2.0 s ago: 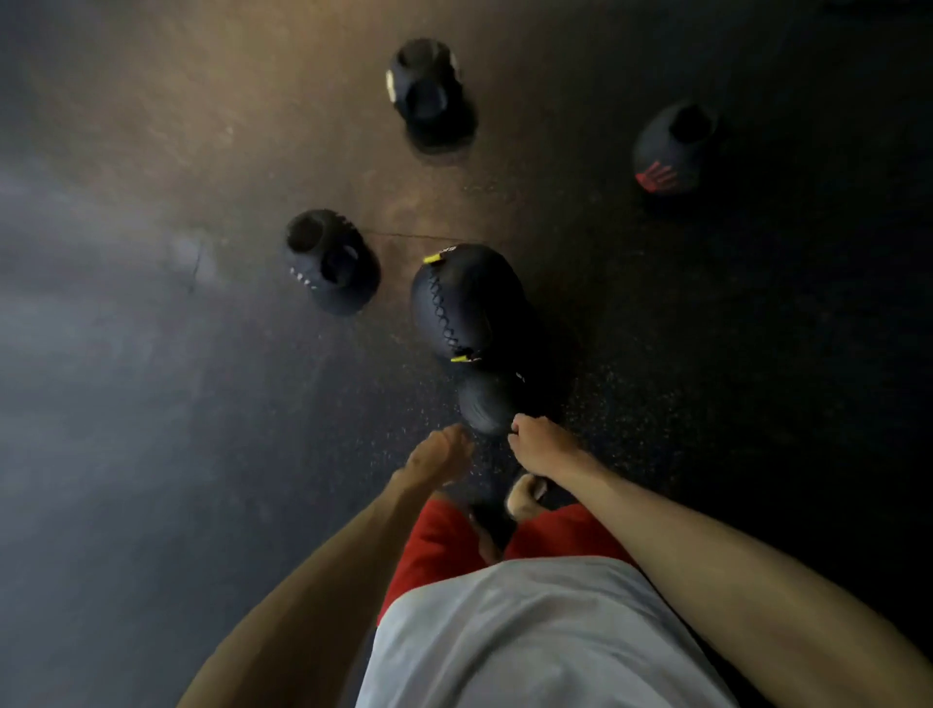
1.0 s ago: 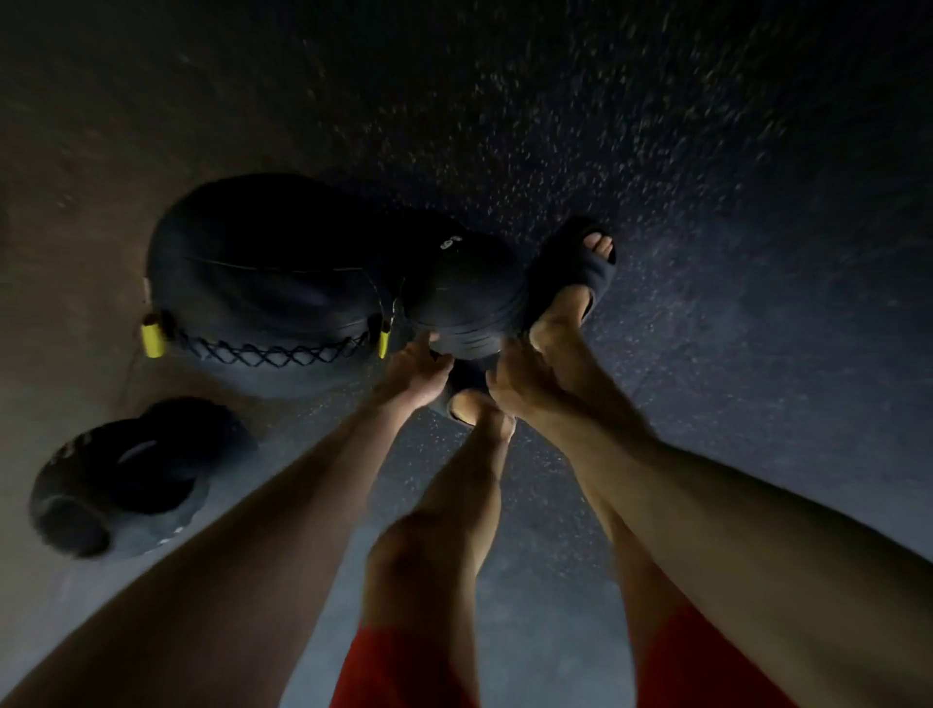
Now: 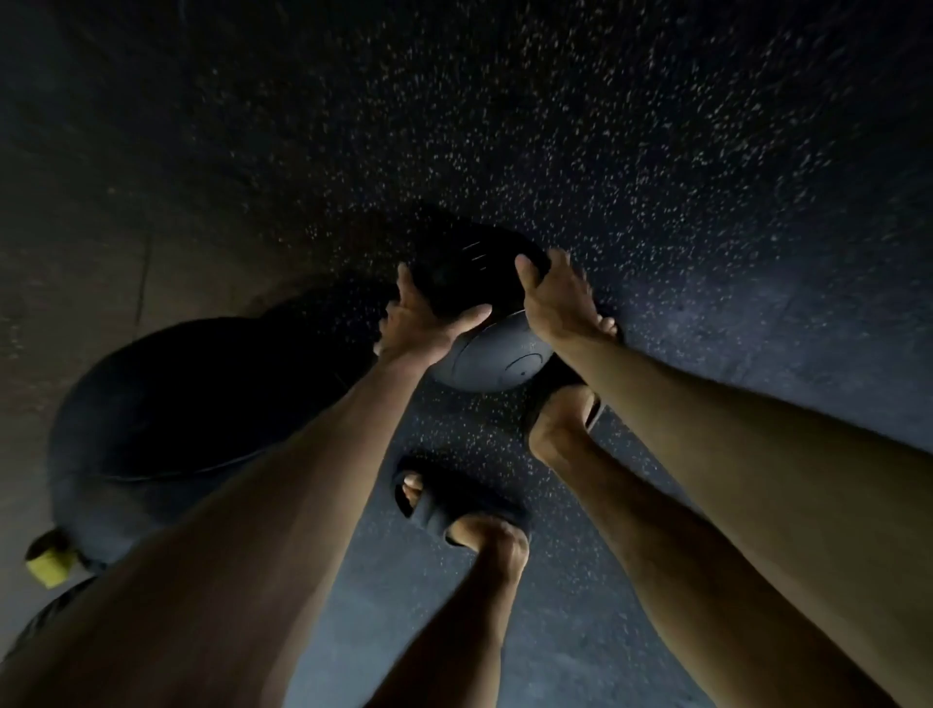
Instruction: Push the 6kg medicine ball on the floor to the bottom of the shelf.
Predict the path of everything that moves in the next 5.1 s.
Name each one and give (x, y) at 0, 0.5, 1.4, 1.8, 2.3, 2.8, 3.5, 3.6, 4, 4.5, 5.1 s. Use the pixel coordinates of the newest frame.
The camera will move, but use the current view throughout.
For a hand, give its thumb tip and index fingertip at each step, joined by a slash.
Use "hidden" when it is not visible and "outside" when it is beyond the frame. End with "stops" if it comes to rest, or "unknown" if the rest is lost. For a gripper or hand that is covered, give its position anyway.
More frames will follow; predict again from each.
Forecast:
small black 6kg slam ball: (483, 309) (511, 220) (593, 40) outside outside outside outside outside outside outside outside
left hand: (497, 301)/(408, 265) (505, 176)/(457, 152) outside outside outside outside outside outside outside outside outside
right hand: (523, 252)/(548, 254) (512, 226)/(589, 158) (586, 39)/outside outside outside outside outside outside outside outside outside

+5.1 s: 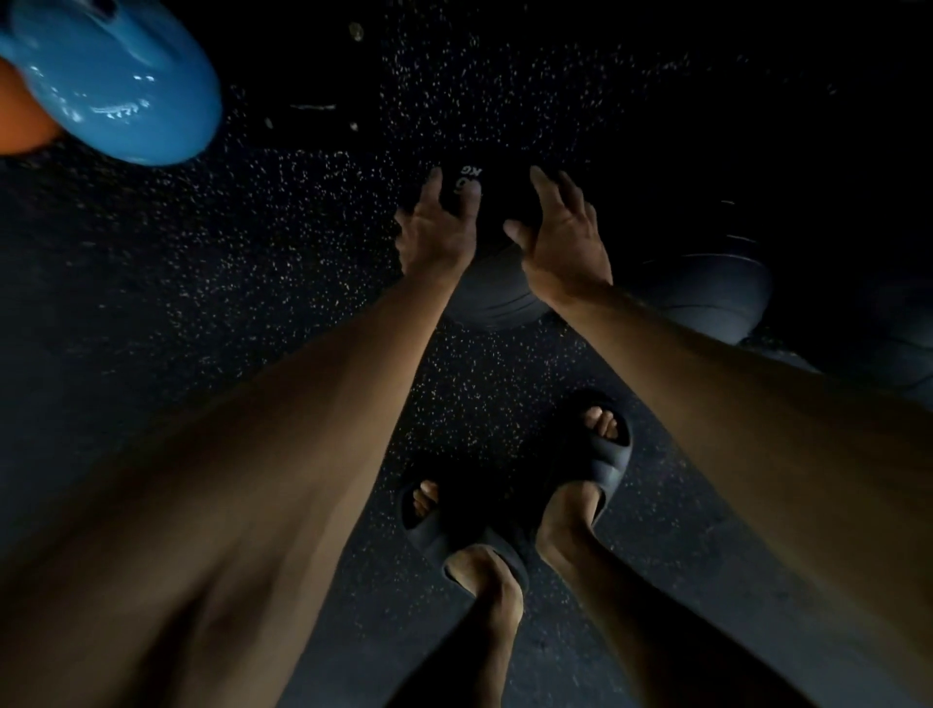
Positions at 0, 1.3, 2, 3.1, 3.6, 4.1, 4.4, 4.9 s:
small black 6kg slam ball: (494, 245) (503, 297) stops

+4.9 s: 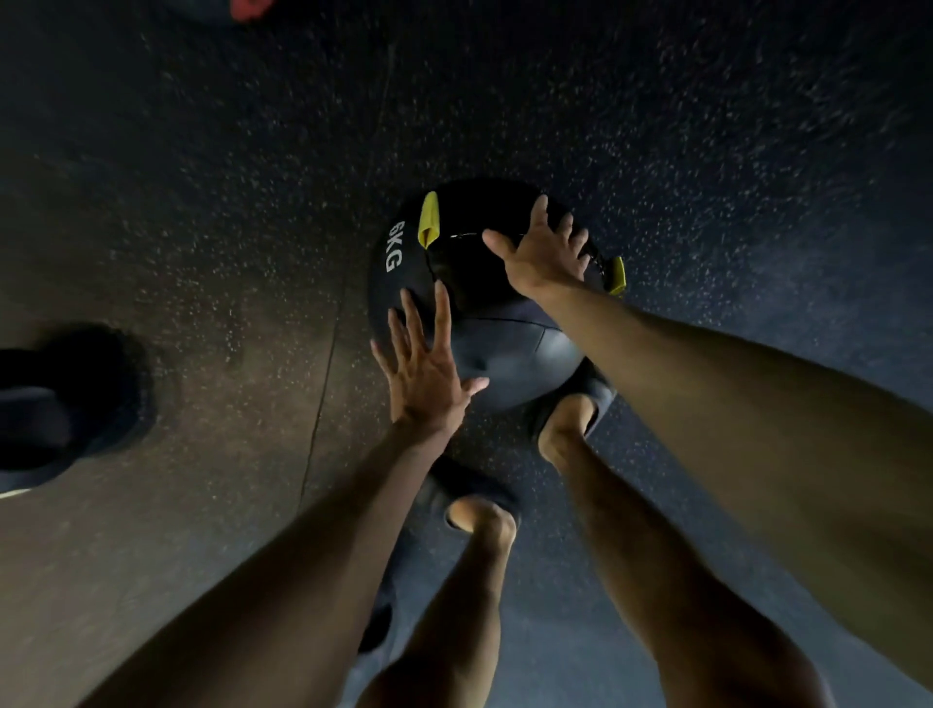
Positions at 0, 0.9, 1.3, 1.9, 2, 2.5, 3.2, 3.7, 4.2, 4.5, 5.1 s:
large black laced 6kg wall ball with yellow tabs: (485, 295) (507, 149) (525, 66) outside outside outside outside outside outside outside outside
left hand: (490, 376)/(433, 287) (527, 87)/(496, 32) outside outside outside outside outside outside outside outside outside
right hand: (488, 230)/(547, 199) (512, 108)/(586, 62) outside outside outside outside outside outside outside outside outside

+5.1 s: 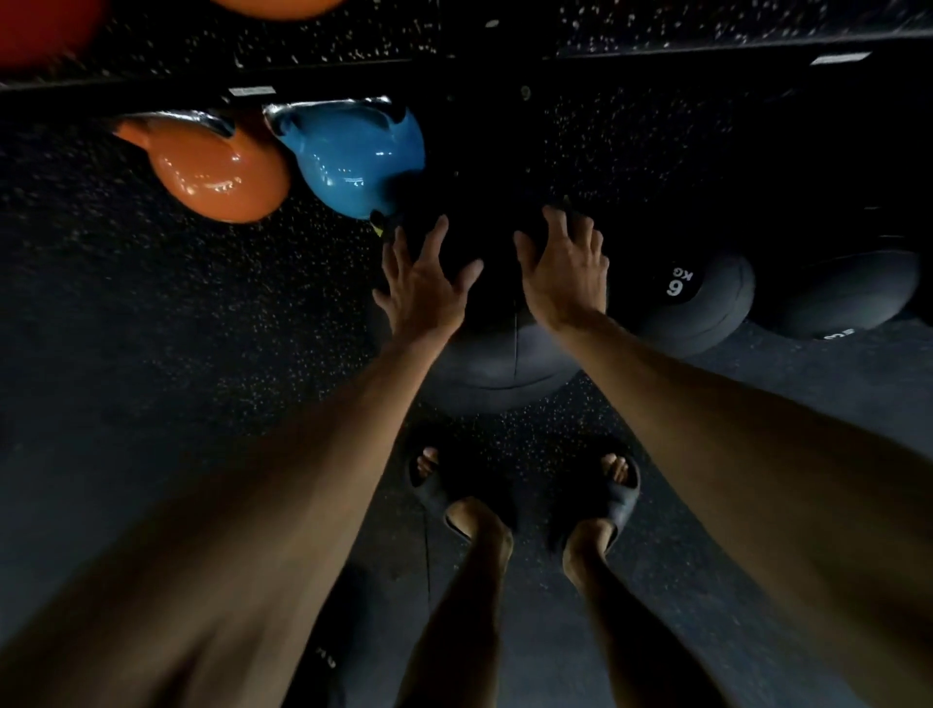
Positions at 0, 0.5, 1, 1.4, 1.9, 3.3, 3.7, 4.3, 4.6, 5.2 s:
large black laced 6kg wall ball with yellow tabs: (488, 295) (499, 249) (571, 292) stops
dual-grip 6kg medicine ball with red handprint: (321, 664) (321, 664) (321, 664) (321, 664) (321, 664) (321, 664) (321, 664) (307, 670) (301, 669) (287, 619)
left hand: (478, 253)/(438, 211) (501, 233)/(466, 185) (427, 280)/(416, 257) outside outside outside outside outside outside outside/(178, 686)
right hand: (517, 245)/(548, 216) (544, 224)/(578, 176) (509, 311)/(518, 296) outside/(435, 675) outside outside outside outside outside (240, 693)/(283, 647)

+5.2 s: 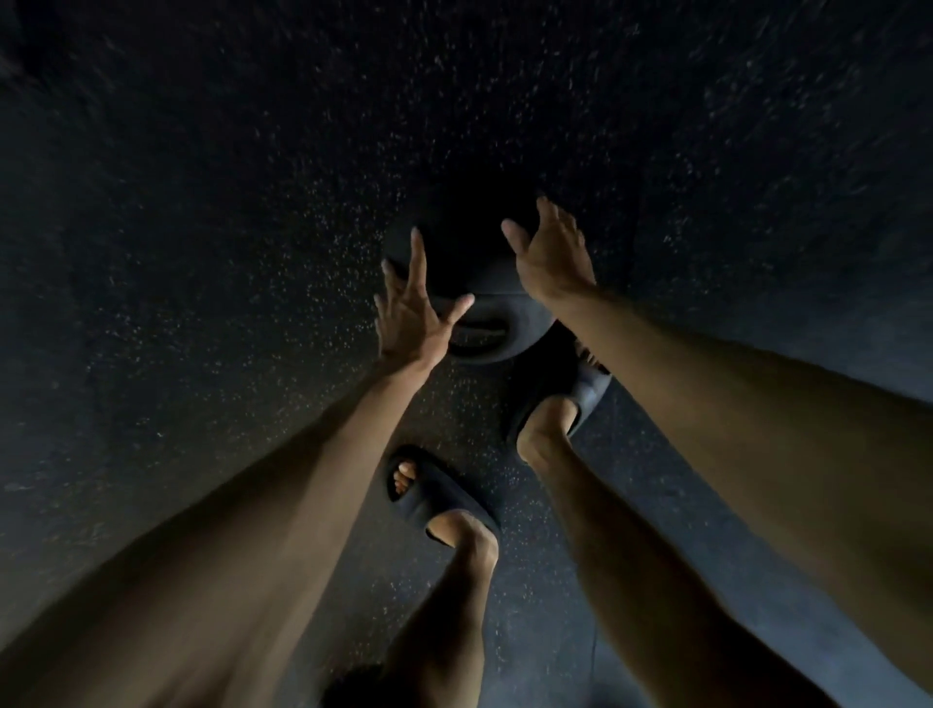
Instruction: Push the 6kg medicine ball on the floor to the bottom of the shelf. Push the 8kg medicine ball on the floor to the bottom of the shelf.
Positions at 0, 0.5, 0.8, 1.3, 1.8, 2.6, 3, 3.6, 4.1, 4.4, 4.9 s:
dual-grip 6kg medicine ball with red handprint: (475, 273) (506, 184) (508, 145) (517, 54) outside outside outside outside outside outside hidden
left hand: (477, 287)/(416, 226) (537, 136)/(461, 92) (526, 139)/(447, 84) outside outside outside outside outside unknown
right hand: (508, 226)/(549, 196) (553, 172)/(603, 117) (577, 59)/(609, 54) outside outside outside outside outside unknown

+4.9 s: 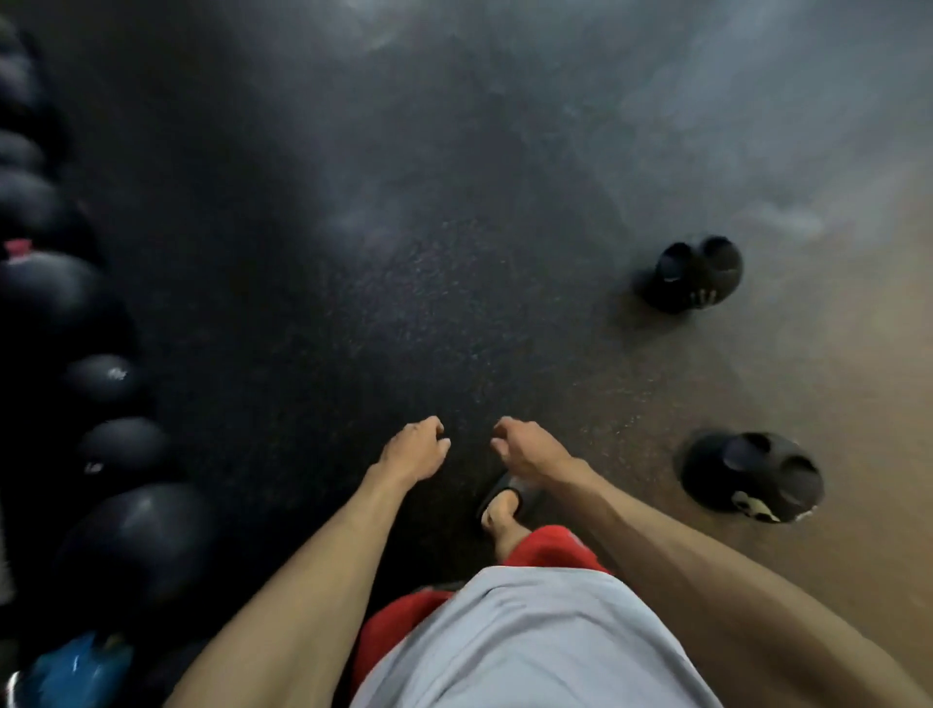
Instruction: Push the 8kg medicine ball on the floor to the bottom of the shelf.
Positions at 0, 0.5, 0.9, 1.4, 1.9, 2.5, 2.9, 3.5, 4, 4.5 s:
dual-grip 8kg medicine ball with gray handprint: (701, 273) (701, 273) (701, 273) (701, 273) (701, 273) (701, 273) (701, 273) (696, 276) (665, 293) (651, 320)
left hand: (448, 439)/(441, 429) (590, 290)/(584, 288) (673, 191)/(667, 194) (758, 158)/(751, 164) (821, 171)/(811, 178) (791, 205)/(787, 215) (745, 242)/(747, 256) (726, 249)/(737, 282) (674, 280)/(676, 311) (668, 307)/(668, 329)
right hand: (494, 440)/(500, 436) (618, 305)/(618, 306) (698, 213)/(697, 225) (774, 185)/(763, 200) (814, 191)/(798, 202) (770, 197)/(748, 202) (718, 242)/(694, 251) (691, 261)/(673, 276) (668, 272)/(640, 280) (654, 317)/(619, 307)

